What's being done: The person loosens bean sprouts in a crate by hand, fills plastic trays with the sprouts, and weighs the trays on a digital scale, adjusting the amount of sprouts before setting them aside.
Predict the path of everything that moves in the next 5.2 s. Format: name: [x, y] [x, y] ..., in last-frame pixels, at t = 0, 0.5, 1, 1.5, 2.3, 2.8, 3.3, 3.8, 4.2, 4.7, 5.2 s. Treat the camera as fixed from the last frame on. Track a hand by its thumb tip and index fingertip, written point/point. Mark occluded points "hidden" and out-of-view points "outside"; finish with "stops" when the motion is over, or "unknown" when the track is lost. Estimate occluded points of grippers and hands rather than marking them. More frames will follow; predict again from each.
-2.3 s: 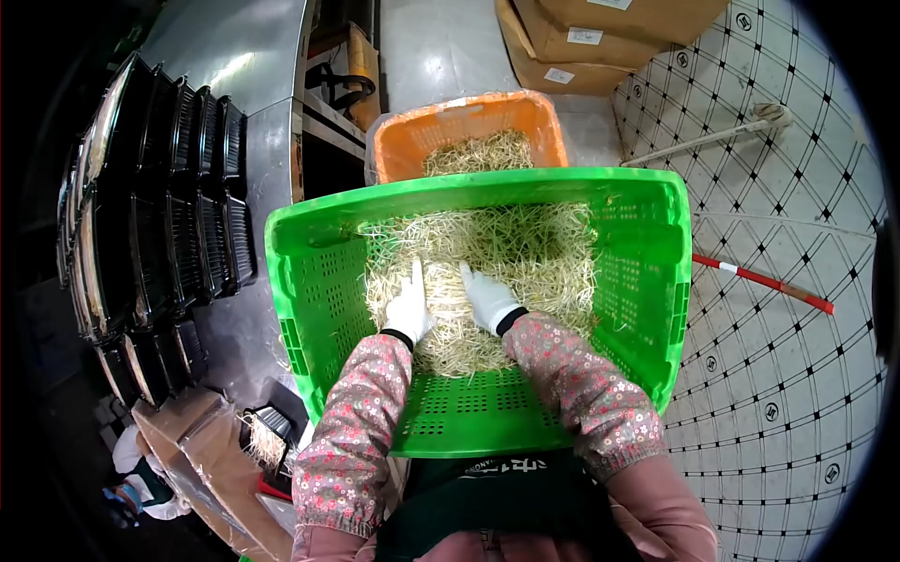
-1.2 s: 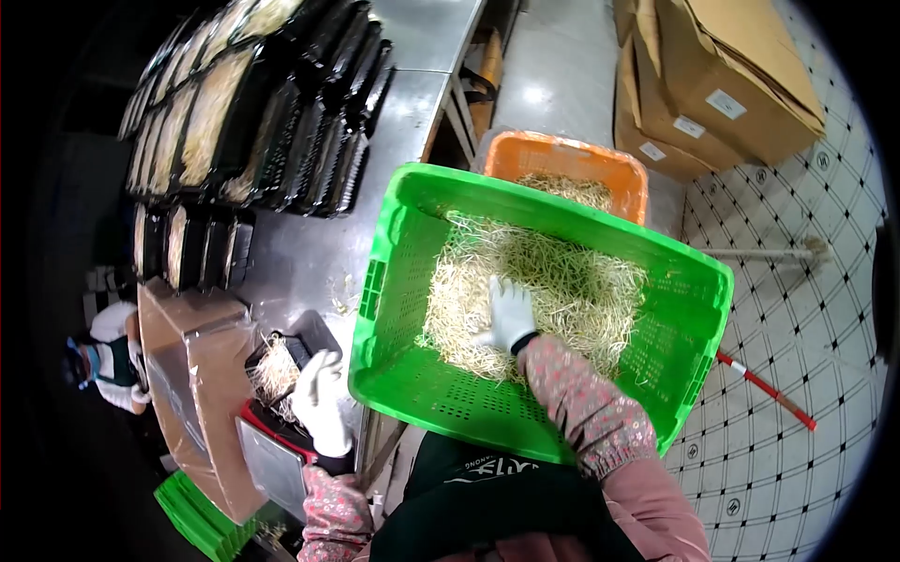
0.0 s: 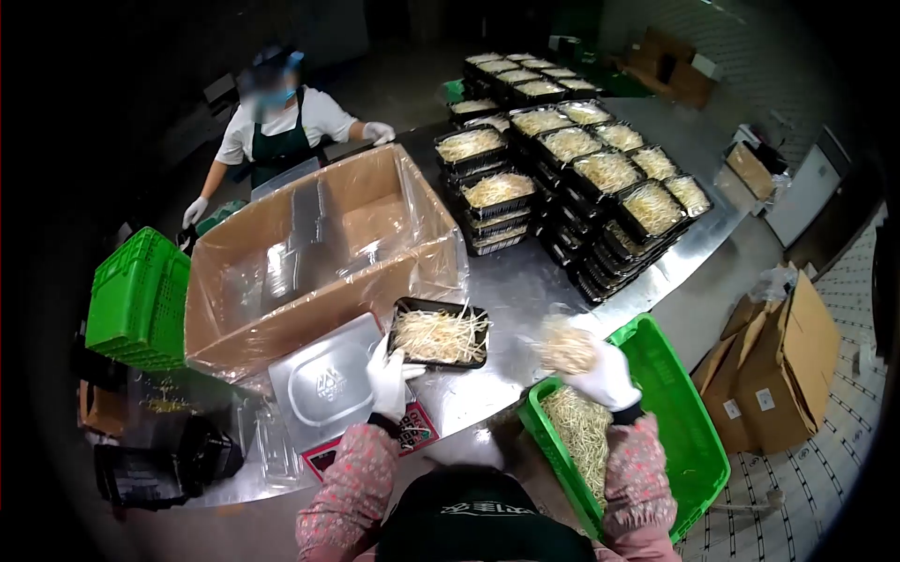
black plastic tray: [439, 334] [343, 363] [342, 363] [342, 363] [338, 365] [335, 365] [332, 358] [342, 363] [333, 368] [302, 381] [313, 372]
clear plastic lid: [270, 443] [270, 443] [270, 443] [270, 443] [270, 443] [270, 443] [270, 443] [270, 443] [270, 443] [284, 439] [231, 409]
handful of bean sprouts: [565, 346] [316, 366] [324, 365] [331, 365] [331, 365] [331, 365] [333, 362] [344, 359] [321, 377] [299, 383] [312, 372]
left hand: [397, 351]/[398, 333] [308, 397]/[305, 384] [333, 371]/[324, 344] [333, 369]/[325, 344] [352, 380]/[325, 343] [338, 387]/[292, 344] [353, 385]/[318, 341] [356, 375]/[330, 342] [279, 415]/[257, 402] [274, 445]/[244, 437] [228, 407]/[223, 397]
right hand: [562, 373]/[572, 334] [334, 369]/[319, 355] [363, 371]/[336, 331] [400, 324]/[414, 317] [385, 353]/[371, 323] [369, 306]/[368, 299] [337, 369]/[332, 337] [342, 371]/[337, 335] [329, 389]/[314, 355] [314, 372]/[297, 349] [344, 293]/[337, 285]

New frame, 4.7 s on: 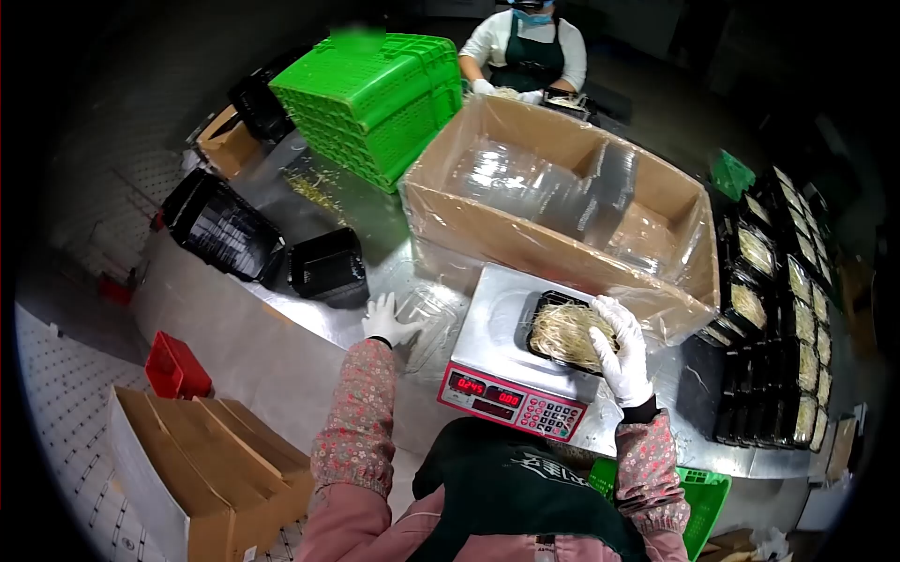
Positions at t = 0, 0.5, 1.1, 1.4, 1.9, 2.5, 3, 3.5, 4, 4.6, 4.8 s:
black plastic tray: [572, 333] [595, 337] [589, 338] [574, 336] [582, 338] [622, 345] [755, 296] stops
black plastic tray: [326, 263] [326, 263] [326, 263] [326, 263] [326, 263] [326, 263] [326, 263] [326, 263] [326, 263] [356, 244] [458, 217]
clear plastic lid: [426, 326] [485, 298] [586, 333] [574, 331] [582, 335] [623, 342] [757, 295] stops
handful of bean sprouts: [570, 333] [594, 337] [588, 338] [575, 336] [584, 338] [624, 346] [758, 295] stops
left hand: [416, 325]/[389, 292] [488, 295]/[503, 286] [551, 319]/[556, 301] [541, 297]/[541, 292] [539, 324]/[531, 321] [585, 346]/[576, 340] [653, 339]/[651, 319] [549, 336]/[551, 323] [342, 301]/[318, 265] [368, 262]/[350, 273] [469, 239]/[464, 239]
right hand: [592, 336]/[595, 305] [688, 313]/[668, 291] [622, 335]/[628, 324] [617, 317]/[617, 319] [627, 347]/[627, 351] [634, 391]/[635, 387] [769, 315]/[766, 323] [770, 314]/[759, 314] [707, 364]/[704, 361] [457, 376]/[463, 340] [518, 336]/[539, 305]

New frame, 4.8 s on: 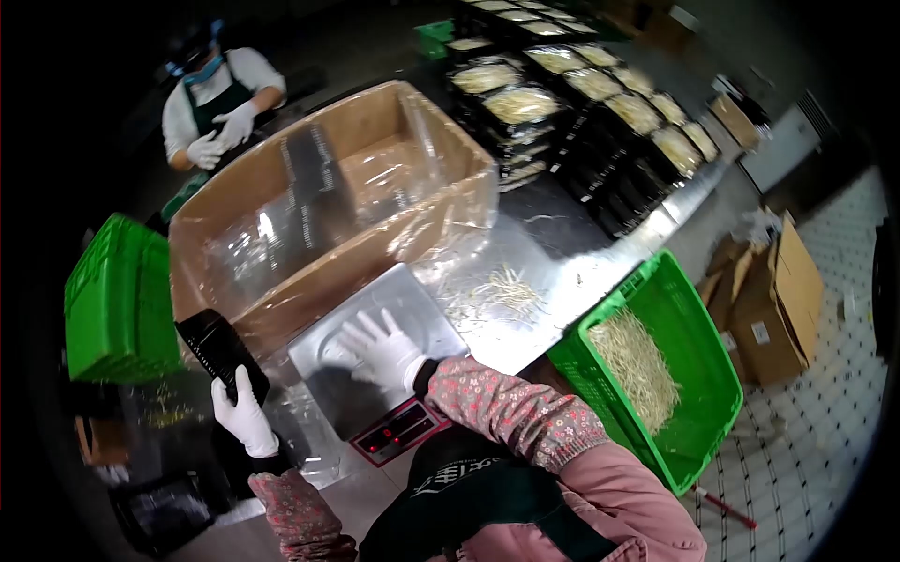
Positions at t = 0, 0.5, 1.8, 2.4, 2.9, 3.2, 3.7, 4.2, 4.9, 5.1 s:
black plastic tray: [224, 357] [507, 280] stops
handful of bean sprouts: hidden hidden [683, 359] [646, 351] [618, 367] [616, 365] [619, 348] [627, 350] [613, 380] [612, 379]
left hand: [240, 371]/[238, 372] [503, 310]/[510, 298] [635, 326]/[620, 336] [646, 348]/[641, 347] [596, 349]/[589, 346] [588, 340]/[589, 342] [600, 328]/[582, 340] [629, 342]/[614, 359] [597, 396]/[611, 361] [602, 385]/[608, 357]
right hand: [357, 376]/[345, 337] [527, 402]/[527, 369] [681, 373]/[687, 363] [645, 362]/[650, 351] [643, 388]/[646, 381] [650, 382]/[654, 379] [643, 337]/[639, 335] [635, 350]/[630, 343] [612, 407]/[627, 378] [621, 395]/[626, 373]

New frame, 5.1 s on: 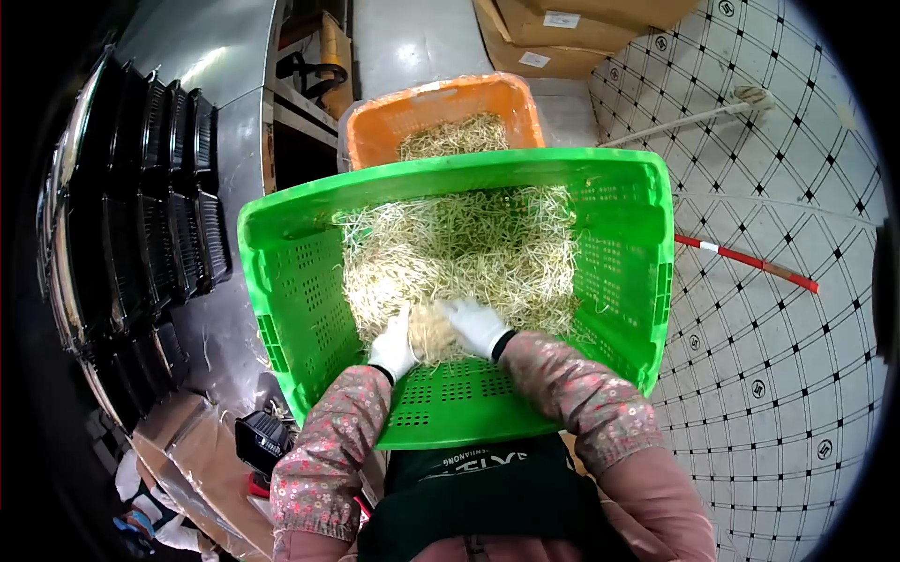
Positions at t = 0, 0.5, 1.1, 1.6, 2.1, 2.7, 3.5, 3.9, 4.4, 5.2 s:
black plastic tray: [263, 441] [263, 441] [263, 441] [263, 441] [263, 441] [263, 441] [263, 441] [263, 440] [245, 470] [299, 541]
handful of bean sprouts: [430, 330] [447, 311] [430, 308] [433, 280] [421, 273] [399, 298] [408, 307] [413, 305] [267, 561] outside
left hand: [427, 351]/[403, 304] [407, 344]/[389, 299] [415, 371]/[423, 316] [419, 306]/[411, 253] [403, 325]/[423, 284] [378, 305]/[397, 304] [261, 483]/[244, 486] [263, 467]/[255, 482] [245, 509]/[229, 515] outside
right hand: [459, 333]/[438, 302] [506, 303]/[492, 276] [455, 334]/[451, 260] [457, 286]/[447, 249] [447, 250]/[464, 242] [417, 329]/[410, 259] [420, 292]/[412, 260] [435, 303]/[432, 251] [285, 508]/[230, 485] [310, 548]/[296, 545]

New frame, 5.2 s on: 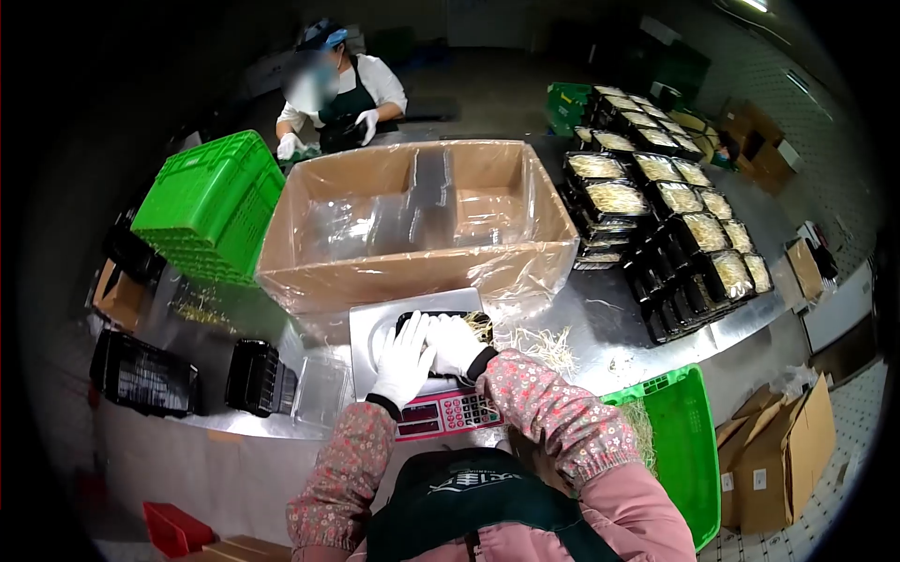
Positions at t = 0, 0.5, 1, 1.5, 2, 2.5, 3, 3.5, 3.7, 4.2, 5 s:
handful of bean sprouts: [461, 334] [449, 331] [449, 331] [449, 331] [441, 339] [446, 344] [450, 336] [457, 323] [463, 328] [444, 334] [442, 340]
left hand: [432, 351]/[424, 316] [400, 339]/[389, 313] [440, 345]/[436, 316] [432, 351]/[394, 311] [453, 369]/[423, 313] [454, 355]/[435, 327] [406, 346]/[420, 325] [456, 347]/[454, 309] [457, 348]/[444, 300] [345, 370]/[337, 352] [429, 349]/[421, 322]
right hand: [424, 353]/[427, 333] [510, 321]/[500, 282] [486, 339]/[483, 326] [486, 290]/[483, 283] [446, 330]/[442, 303] [444, 326]/[441, 308] [491, 395]/[481, 375] [451, 360]/[463, 317] [529, 353]/[552, 311] [555, 345]/[558, 342] [439, 341]/[435, 327]

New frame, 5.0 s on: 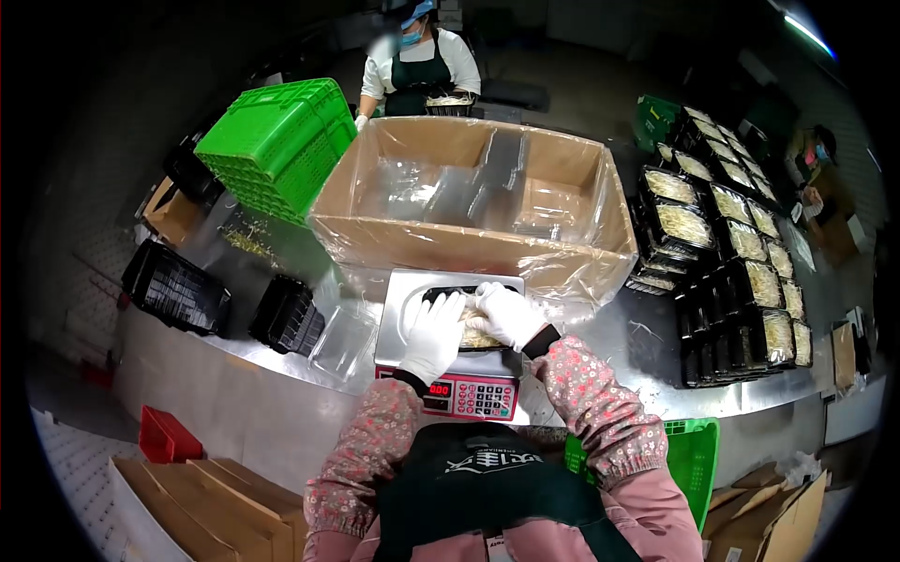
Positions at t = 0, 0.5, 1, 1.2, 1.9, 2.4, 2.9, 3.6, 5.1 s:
clear plastic lid: hidden [556, 219] [556, 219] [556, 219] [547, 216] [558, 206] [510, 262] [471, 316] [479, 329]
left hand: [459, 328]/[458, 299] [425, 315]/[431, 289] [492, 326]/[494, 296] [490, 329]/[493, 299] [450, 321]/[441, 291] [372, 310]/[377, 296] [410, 308]/[407, 287] [431, 343]/[428, 314] [420, 327]/[410, 323]
right hand: [470, 322]/[471, 307] [583, 335]/[593, 324] [562, 314]/[568, 313] [542, 314]/[549, 299] [562, 232]/[557, 219] [592, 197]/[585, 187] [561, 271]/[544, 252] [520, 322]/[526, 309] [511, 371]/[527, 374]

